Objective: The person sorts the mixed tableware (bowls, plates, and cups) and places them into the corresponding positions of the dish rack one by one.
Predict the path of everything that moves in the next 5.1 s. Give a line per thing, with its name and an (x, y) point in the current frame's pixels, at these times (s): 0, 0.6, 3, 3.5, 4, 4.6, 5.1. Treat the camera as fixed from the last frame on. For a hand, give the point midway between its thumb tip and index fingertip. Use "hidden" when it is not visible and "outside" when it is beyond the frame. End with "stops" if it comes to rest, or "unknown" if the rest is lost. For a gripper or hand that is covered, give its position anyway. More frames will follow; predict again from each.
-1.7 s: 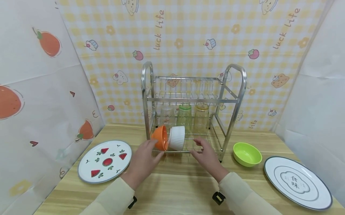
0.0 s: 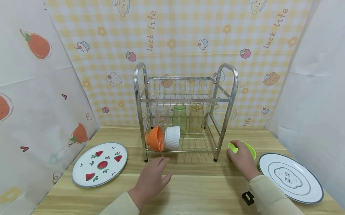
lime green bowl: (245, 150) (245, 150) hidden (242, 155) (240, 159) (237, 165) (228, 170)
right hand: (229, 146) (244, 147) unknown

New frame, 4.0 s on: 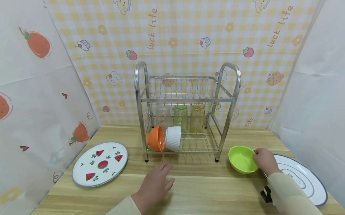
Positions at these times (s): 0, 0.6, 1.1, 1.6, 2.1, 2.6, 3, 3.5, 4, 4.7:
lime green bowl: (242, 161) (239, 167) (229, 171) (218, 174) (206, 179) (196, 181) (192, 184) (189, 182) (186, 180) (181, 173)
left hand: (171, 174) (171, 175) (171, 175) (175, 172) (179, 170) (183, 172) (181, 172) (178, 171) (174, 170) (167, 166)

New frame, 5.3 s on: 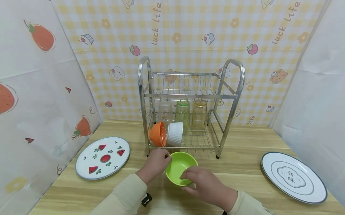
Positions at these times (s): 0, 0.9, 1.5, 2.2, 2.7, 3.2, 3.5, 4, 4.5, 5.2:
lime green bowl: (182, 168) (183, 168) (186, 165) (193, 154) (196, 140) (197, 133) (197, 131) (196, 132) (193, 133) (190, 135)
left hand: (168, 161) (168, 161) (170, 154) (158, 143) (146, 134) (141, 129) (142, 126) stops
right hand: (180, 186) (183, 189) (186, 185) (192, 170) (198, 152) (199, 139) (198, 135) (197, 132) (194, 132) (191, 133)

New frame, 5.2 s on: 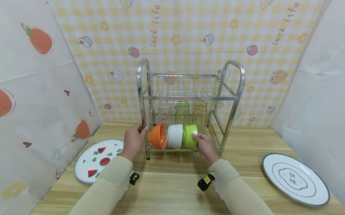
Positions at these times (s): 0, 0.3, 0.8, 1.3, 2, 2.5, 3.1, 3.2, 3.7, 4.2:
left hand: (144, 128) (144, 129) (144, 129) (145, 129) (145, 129) (145, 129) (143, 131) (141, 132) (123, 136) (97, 143)
right hand: (191, 135) (189, 136) (188, 137) (187, 138) (188, 138) (190, 139) (190, 143) (190, 144) (190, 149) (187, 153)

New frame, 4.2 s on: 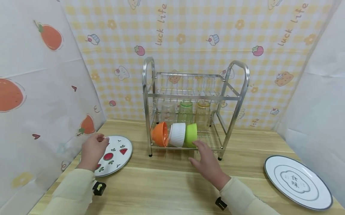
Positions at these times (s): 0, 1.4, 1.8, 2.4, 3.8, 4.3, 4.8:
white plate with watermelon pattern: (107, 156) (107, 156) (107, 156) (106, 156) (108, 148) (112, 144) (117, 139)
left hand: (101, 138) (75, 161) unknown
right hand: (189, 151) (185, 159) (185, 160) stops

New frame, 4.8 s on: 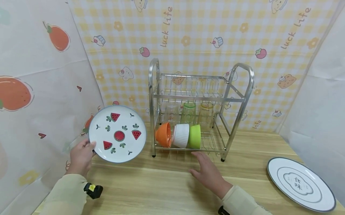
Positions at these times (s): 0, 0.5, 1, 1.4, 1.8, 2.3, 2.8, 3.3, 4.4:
white plate with watermelon pattern: (122, 139) (127, 134) (140, 139) (150, 142) (160, 144) (173, 146) (180, 145) (185, 144) (193, 146)
right hand: (189, 163) (190, 162) (191, 162) (190, 161) (190, 159) (194, 152) (199, 150) (202, 148) (210, 146)

